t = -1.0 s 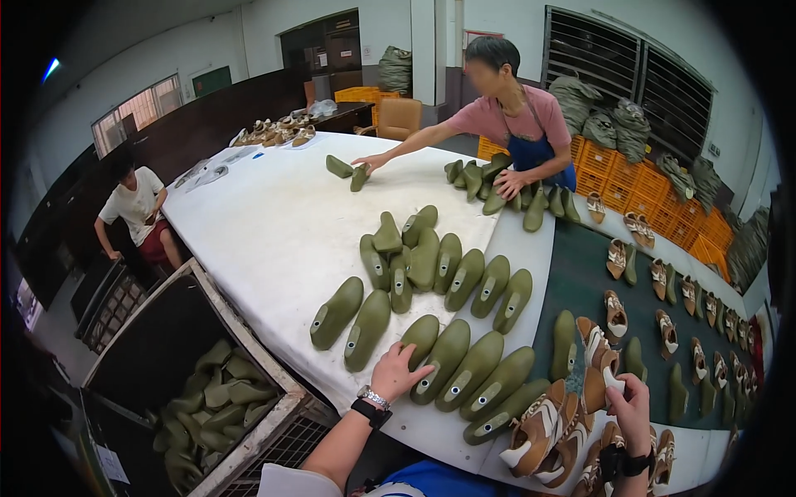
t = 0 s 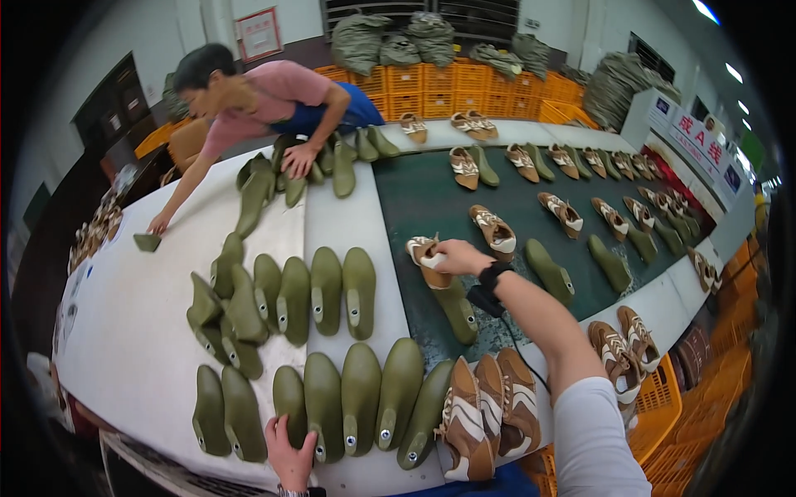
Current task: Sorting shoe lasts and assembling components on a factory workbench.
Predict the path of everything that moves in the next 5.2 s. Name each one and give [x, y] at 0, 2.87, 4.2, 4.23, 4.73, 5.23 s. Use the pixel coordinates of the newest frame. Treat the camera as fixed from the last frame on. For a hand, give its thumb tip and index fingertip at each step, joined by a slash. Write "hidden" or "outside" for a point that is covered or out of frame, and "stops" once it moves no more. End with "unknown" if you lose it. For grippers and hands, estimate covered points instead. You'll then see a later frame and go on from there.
brown and white sneaker upper: [429, 261] [498, 287] stops
brown and white sneaker upper: [465, 420] [465, 420] [450, 404] [445, 403] [454, 410] [453, 405]
brown and white sneaker upper: [613, 357] [613, 357] [585, 393] [584, 392] [577, 381] [491, 438]
right hand: [433, 268]/[431, 257] [581, 439]/[577, 427] [580, 411]/[590, 394] [586, 410]/[599, 392] [550, 444]/[560, 437] [496, 456]/[500, 438]

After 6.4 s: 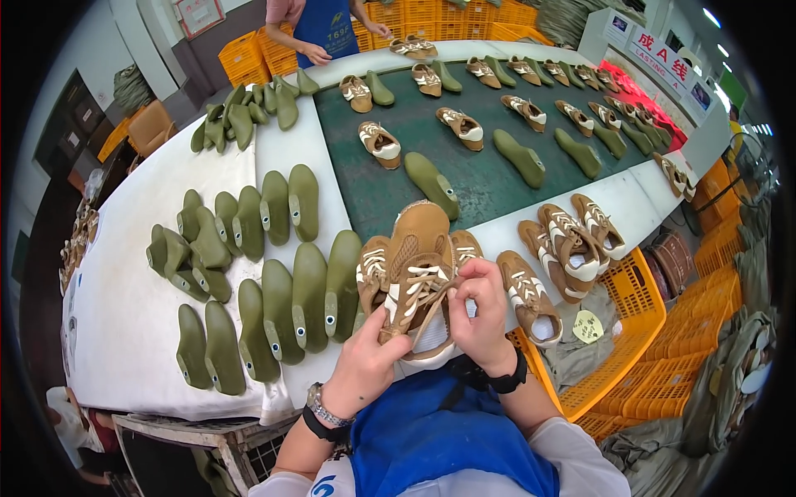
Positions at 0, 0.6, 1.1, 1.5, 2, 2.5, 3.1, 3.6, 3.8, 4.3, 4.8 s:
brown and white sneaker upper: [419, 283] [467, 280] stops
brown and white sneaker upper: [529, 297] [529, 297] [528, 285] [486, 273] [459, 287] [454, 295] [456, 284] [506, 271] [519, 297] stops
brown and white sneaker upper: [568, 241] [568, 241] [568, 241] [568, 241] [568, 241] [568, 241] [568, 241] [568, 241] [566, 235] [471, 231] [407, 266]
left hand: [388, 345]/[406, 340] [413, 326]/[411, 291] [428, 335]/[431, 314] [467, 322]/[465, 283] [433, 328]/[405, 302] [406, 319]/[385, 279] [424, 348]/[445, 336] [409, 343]/[418, 320] [412, 343]/[421, 322] [451, 318]/[441, 275] [388, 302]/[373, 283]
right hand: [452, 290]/[461, 291] [483, 289]/[482, 258] [540, 309]/[543, 287] [503, 320]/[511, 293] [477, 334]/[456, 318] [460, 353]/[454, 352] [493, 313]/[505, 280] [525, 287]/[518, 269] [565, 266]/[572, 241] [497, 317]/[515, 290] [429, 365]/[441, 324]

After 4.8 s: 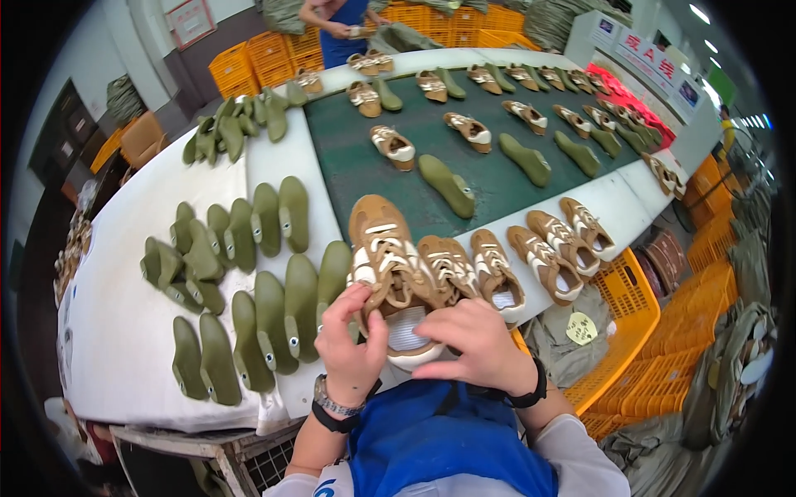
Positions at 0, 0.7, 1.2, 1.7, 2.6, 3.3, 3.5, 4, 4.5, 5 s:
brown and white sneaker upper: [392, 276] [483, 269] stops
brown and white sneaker upper: [544, 263] [541, 253] [526, 265] [527, 273] stops
brown and white sneaker upper: [562, 242] [562, 242] [562, 242] [552, 250] [389, 276] [395, 285] [408, 284] [404, 284] [544, 220] [559, 261]
left hand: [373, 312]/[358, 295] [416, 339]/[417, 323] [414, 341]/[417, 330] [417, 342]/[422, 334] [370, 331]/[334, 289] [371, 332]/[365, 318] [360, 325]/[355, 312] [395, 350]/[408, 338] [402, 356]/[407, 324] [411, 355]/[419, 336]
right hand: [417, 372]/[426, 332] [556, 272]/[557, 263] [525, 298]/[526, 297] [549, 272]/[551, 275] [399, 353]/[394, 318] [416, 333]/[399, 315] [414, 353]/[396, 347] [443, 317]/[449, 304] [564, 238]/[567, 219] [587, 246]/[587, 236]

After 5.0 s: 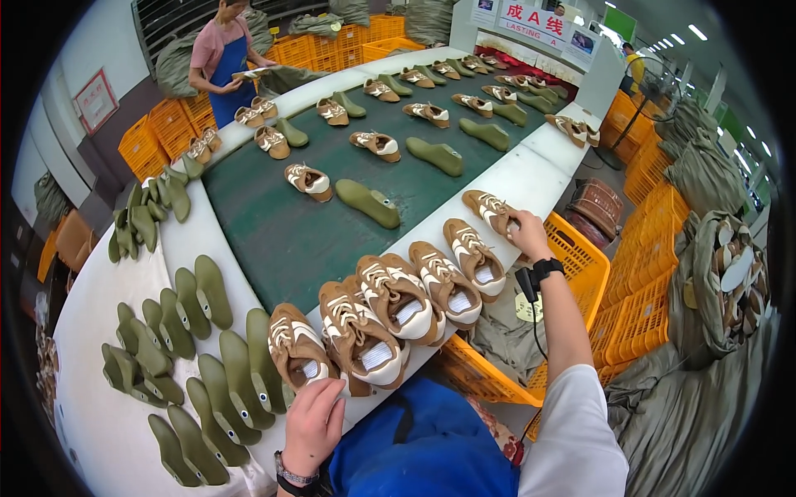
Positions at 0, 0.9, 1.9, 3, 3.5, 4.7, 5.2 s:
brown and white sneaker upper: [495, 216] [248, 330] [270, 360] [299, 333] [336, 315] [364, 286] [332, 309]
left hand: [341, 402]/[340, 384] [287, 385]/[250, 365] [293, 407]/[283, 392] [306, 384]/[299, 379] [312, 365]/[285, 340] [325, 370]/[317, 349] [267, 369]/[249, 345]
right hand: [507, 233]/[505, 223] [319, 409]/[303, 403] [295, 393]/[291, 390] [329, 399]/[301, 372] [335, 379]/[322, 363] [340, 372]/[345, 374] [311, 410]/[320, 401]

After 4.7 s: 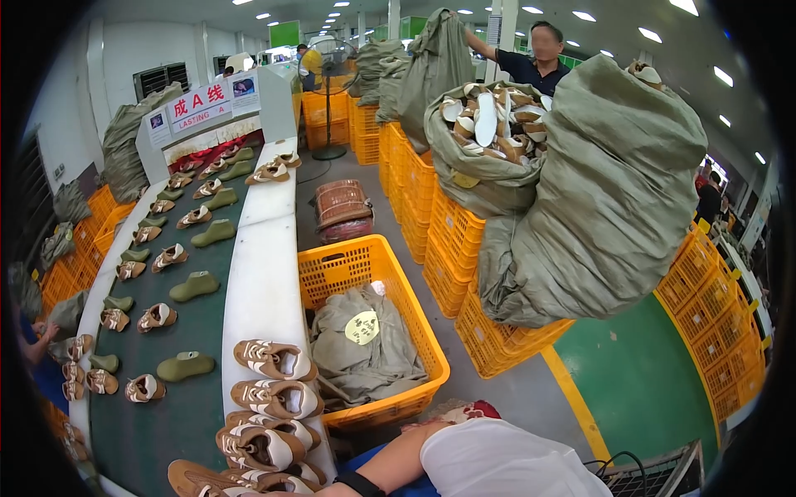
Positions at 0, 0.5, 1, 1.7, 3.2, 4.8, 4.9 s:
brown and white sneaker upper: [211, 485] outside outside outside outside outside outside
right hand: outside outside [376, 233]/[369, 214] [423, 352]/[424, 350] [409, 388]/[410, 388] [399, 387]/[398, 386] [399, 387]/[398, 386]

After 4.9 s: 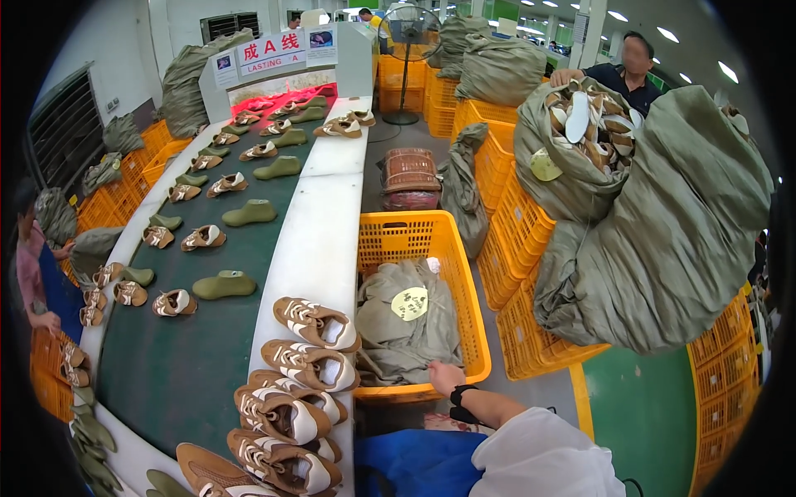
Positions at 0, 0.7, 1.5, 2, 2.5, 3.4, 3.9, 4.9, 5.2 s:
brown and white sneaker upper: [221, 476] [227, 475] [242, 492] [255, 495] outside outside outside [161, 368] [161, 351]
green plastic shoe last: hidden hidden [178, 488] [178, 488] [178, 488] [169, 367] [201, 346] [177, 334] [177, 334]
right hand: [432, 368]/[431, 367] [423, 363]/[419, 357] outside/[239, 476] [278, 478]/[265, 476] outside [165, 369]/[166, 368] [230, 350]/[227, 354] [188, 369]/[180, 366] [185, 349]/[169, 344]

